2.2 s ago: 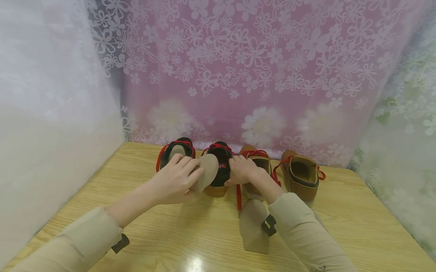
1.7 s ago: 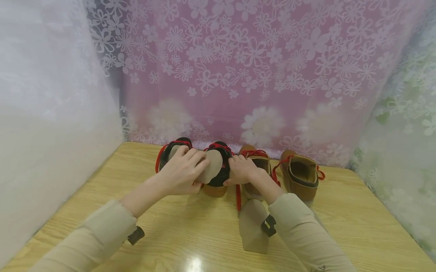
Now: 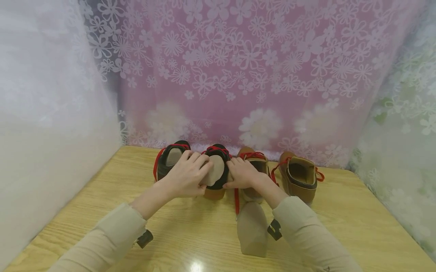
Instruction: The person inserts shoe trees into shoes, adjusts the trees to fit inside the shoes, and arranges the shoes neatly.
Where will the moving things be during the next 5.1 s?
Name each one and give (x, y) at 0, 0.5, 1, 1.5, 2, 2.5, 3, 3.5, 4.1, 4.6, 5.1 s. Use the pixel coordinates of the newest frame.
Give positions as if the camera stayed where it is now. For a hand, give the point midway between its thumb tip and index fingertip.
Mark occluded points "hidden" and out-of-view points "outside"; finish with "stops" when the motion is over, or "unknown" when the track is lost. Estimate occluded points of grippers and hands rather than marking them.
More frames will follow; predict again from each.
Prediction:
left hand: (212, 173) (213, 174) (215, 174) (215, 175) (215, 175) (216, 172) (218, 169) (220, 167) (224, 168) stops

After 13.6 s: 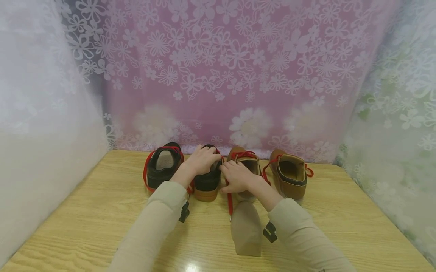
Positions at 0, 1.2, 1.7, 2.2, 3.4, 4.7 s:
left hand: (220, 164) (221, 164) (227, 169) (239, 180) (245, 185) (243, 183)
right hand: (225, 180) (231, 179) (240, 185) (255, 198) (247, 237) (249, 240)

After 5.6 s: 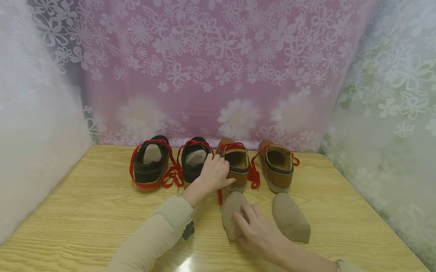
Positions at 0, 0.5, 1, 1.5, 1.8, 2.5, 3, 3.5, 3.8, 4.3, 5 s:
beige shoe tree: (236, 216) (237, 215) (237, 210) (250, 198) (260, 184) (257, 168) (250, 166) (247, 164) (246, 164) (244, 163) (241, 161)
right hand: (242, 226) (246, 226) (249, 221) (262, 207) (273, 192) (270, 172) (262, 169) (257, 166) (256, 165) (253, 162) (250, 159)

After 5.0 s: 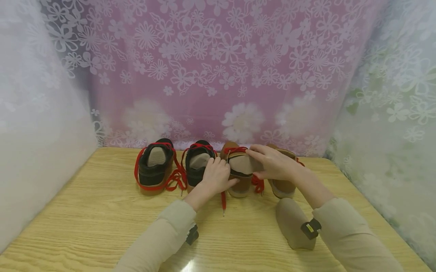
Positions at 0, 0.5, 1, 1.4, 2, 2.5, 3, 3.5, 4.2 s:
beige shoe tree: (245, 165) (243, 164) (242, 164) (241, 163) (240, 163) (239, 163) (238, 163) stops
right hand: (254, 162) (252, 163) (250, 163) (249, 163) (247, 163) (246, 162) (245, 162) (244, 161) (241, 162)

